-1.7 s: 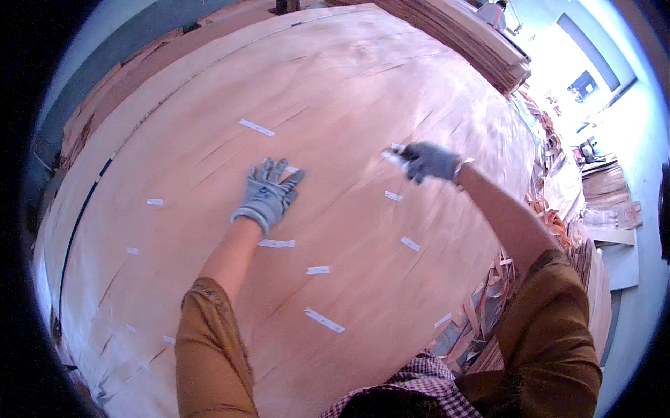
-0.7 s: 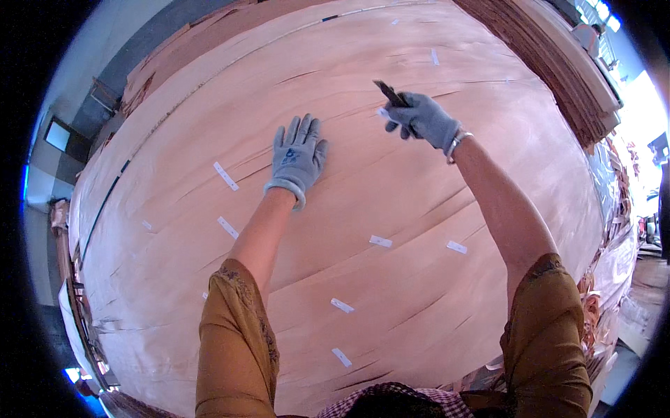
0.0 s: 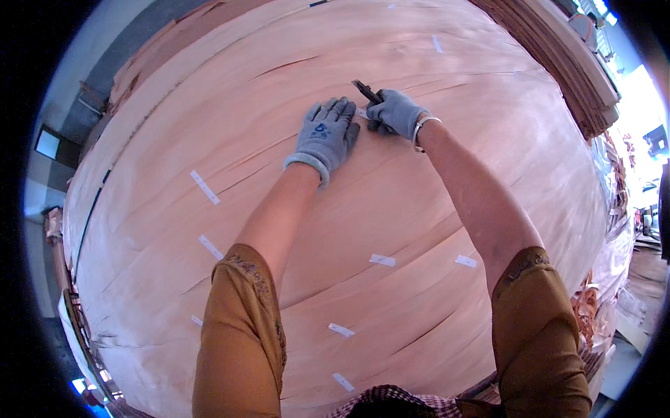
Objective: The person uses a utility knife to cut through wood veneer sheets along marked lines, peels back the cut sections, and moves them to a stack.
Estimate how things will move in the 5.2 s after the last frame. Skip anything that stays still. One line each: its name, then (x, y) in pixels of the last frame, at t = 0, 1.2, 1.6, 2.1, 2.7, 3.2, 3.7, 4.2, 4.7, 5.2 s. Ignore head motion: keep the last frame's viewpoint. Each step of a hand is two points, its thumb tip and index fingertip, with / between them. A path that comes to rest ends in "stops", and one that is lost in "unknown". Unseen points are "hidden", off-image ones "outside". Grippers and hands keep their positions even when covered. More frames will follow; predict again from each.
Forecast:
black utility knife: (367, 92) (451, 74) (446, 66) (441, 68) (515, 153) (383, 380) outside outside (213, 398) (213, 365)
white tape strip: (361, 113) (375, 107) (379, 102) (379, 102) (379, 102) (379, 102) hidden hidden hidden hidden
short white tape strip: hidden (442, 87) (437, 81) (447, 82) (462, 83) hidden hidden hidden hidden hidden
left hand: (352, 127)/(349, 105) (364, 134)/(370, 116) (407, 99)/(408, 81) (439, 95)/(439, 81) (261, 301)/(256, 273) (275, 381)/(245, 375) outside outside outside outside
right hand: (365, 114)/(369, 116) (438, 87)/(444, 94) (437, 79)/(436, 82) (437, 84)/(447, 86) (502, 153)/(488, 149) (376, 392)/(368, 377) outside outside (218, 404)/(220, 400) (218, 370)/(219, 369)

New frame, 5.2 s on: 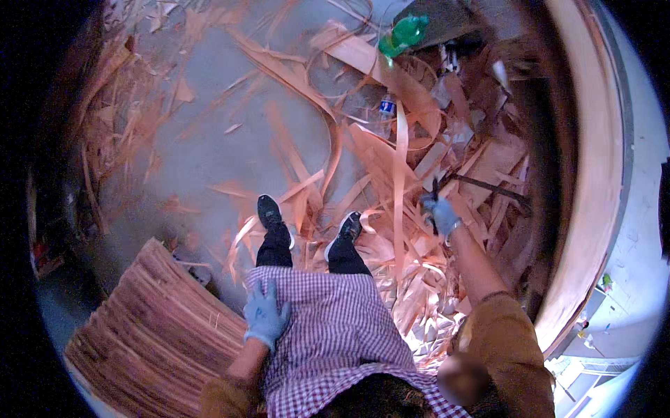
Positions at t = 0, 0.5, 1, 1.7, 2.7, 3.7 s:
black utility knife: (434, 192) (407, 150) (434, 202) (599, 342) (449, 311) outside
long wide veneer strip: (377, 159) (377, 159) (415, 183) (546, 376) (492, 291) (494, 391)
left hand: (287, 307)/(268, 282) (279, 305)/(262, 280) (276, 305)/(261, 284) (485, 337)/(488, 342) (614, 263)/(593, 267) (438, 285)/(421, 276)
right hand: (426, 200)/(422, 199) (402, 161)/(399, 162) (432, 208)/(429, 190) (582, 365)/(604, 315) (457, 312)/(454, 294) outside

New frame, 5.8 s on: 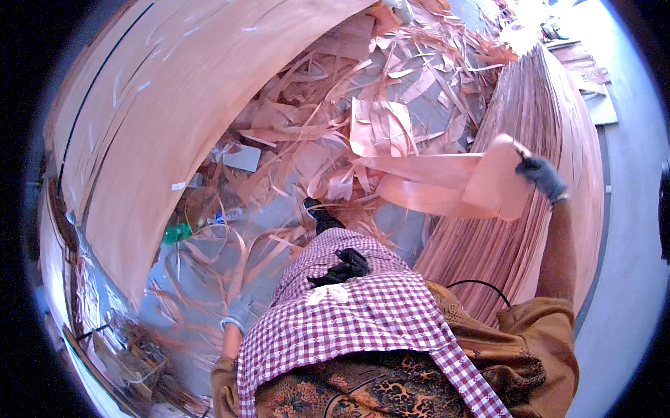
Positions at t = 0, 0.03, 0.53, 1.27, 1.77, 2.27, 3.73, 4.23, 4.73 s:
long wide veneer strip: (487, 180) (495, 184) (529, 96) (575, 123) (525, 109) (464, 96) (549, 195) (510, 130) (475, 135)
left hand: (248, 296)/(250, 295) (249, 297)/(249, 294) (250, 206)/(253, 199) (323, 171)/(319, 142) (375, 144)/(376, 131) (531, 47)/(522, 38) unknown
right hand: (525, 172)/(523, 168) (530, 167)/(528, 163) (601, 56)/(591, 39) (479, 274)/(485, 250) (572, 320)/(589, 295) (601, 309)/(612, 281) (567, 198)/(570, 186) (639, 229)/(644, 216) (587, 325)/(595, 310)

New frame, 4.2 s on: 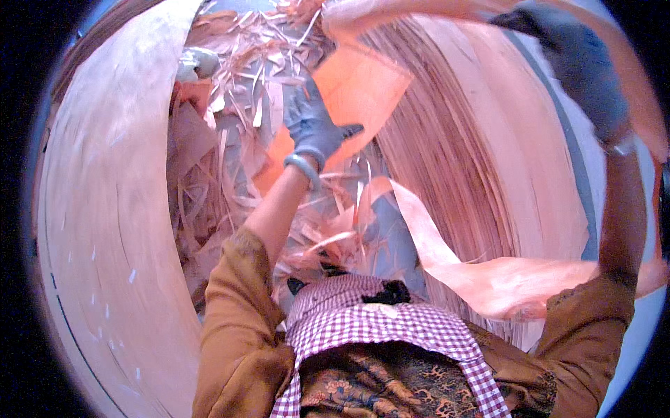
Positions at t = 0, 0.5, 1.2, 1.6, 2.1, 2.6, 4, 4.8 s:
black utility knife: hidden hidden (342, 168) (213, 297) (160, 336) (121, 306) (141, 366) (140, 383)
long wide veneer strip: (361, 84) (345, 108) (129, 124) (87, 374) (171, 401) (176, 406) (165, 409) (160, 417)
left hand: (359, 125)/(310, 74) (280, 101)/(276, 97) unknown
right hand: (532, 37)/(526, 22) (568, 135)/(562, 119) (353, 183)/(342, 182) (237, 318)/(226, 323) (150, 345)/(143, 335) (111, 314)/(106, 308) (148, 366)/(133, 370) (137, 376)/(133, 384)

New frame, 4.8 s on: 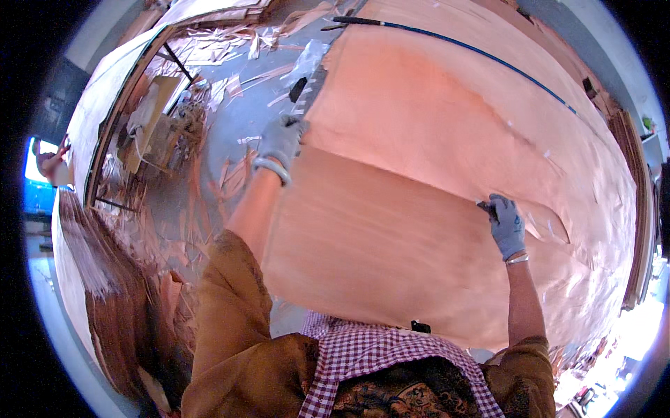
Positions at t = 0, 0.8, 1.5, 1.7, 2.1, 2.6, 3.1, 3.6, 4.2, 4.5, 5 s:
black utility knife: (488, 208) (476, 216) (439, 177) (332, 156) (350, 173) (394, 188) (519, 204) (336, 104) (484, 176) (505, 226) (484, 114)
long wide veneer strip: (414, 125) (422, 143) (400, 136) (424, 151) stops
left hand: (306, 124)/(301, 128) (365, 131)/(353, 108) (308, 178)/(304, 165) (311, 177)/(304, 163) (308, 179)/(300, 167) (360, 137)/(353, 110) (362, 142)/(354, 116) (376, 142)/(354, 114) (365, 140)/(345, 115) stops
right hand: (494, 216)/(494, 200) (482, 221)/(481, 213) (449, 193)/(448, 190) (347, 169)/(354, 166) (368, 183)/(372, 178) (415, 199)/(416, 197) (525, 211)/(527, 208) (355, 110)/(359, 107) (491, 191)/(496, 190) (511, 238)/(515, 239) (487, 123)/(487, 117)

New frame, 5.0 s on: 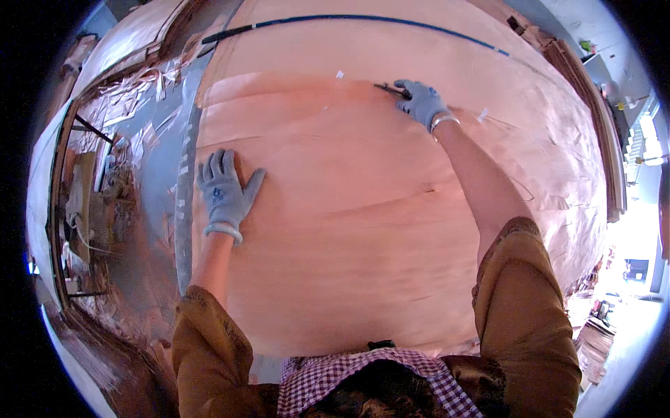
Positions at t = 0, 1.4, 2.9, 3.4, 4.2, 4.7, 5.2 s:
black utility knife: (395, 90) (498, 333) (386, 182) (344, 225) hidden hidden hidden
narrow veneer offcut: hidden (364, 291) (263, 343) hidden hidden hidden hidden
translucent plastic bag: (186, 104) (186, 104) (186, 104) (186, 104) (198, 94) (214, 100) (217, 123)
left hand: (257, 174)/(228, 155) (258, 164)/(229, 144) (187, 319)/(180, 305) (143, 333)/(146, 330) (115, 236)/(119, 230) (161, 134)/(167, 130) (162, 69)/(165, 76)
right hand: (401, 100)/(400, 91) (485, 340)/(488, 341) (397, 196)/(393, 179) (328, 239)/(338, 222) (185, 117)/(193, 117) (221, 104)/(225, 100) (222, 133)/(229, 127)

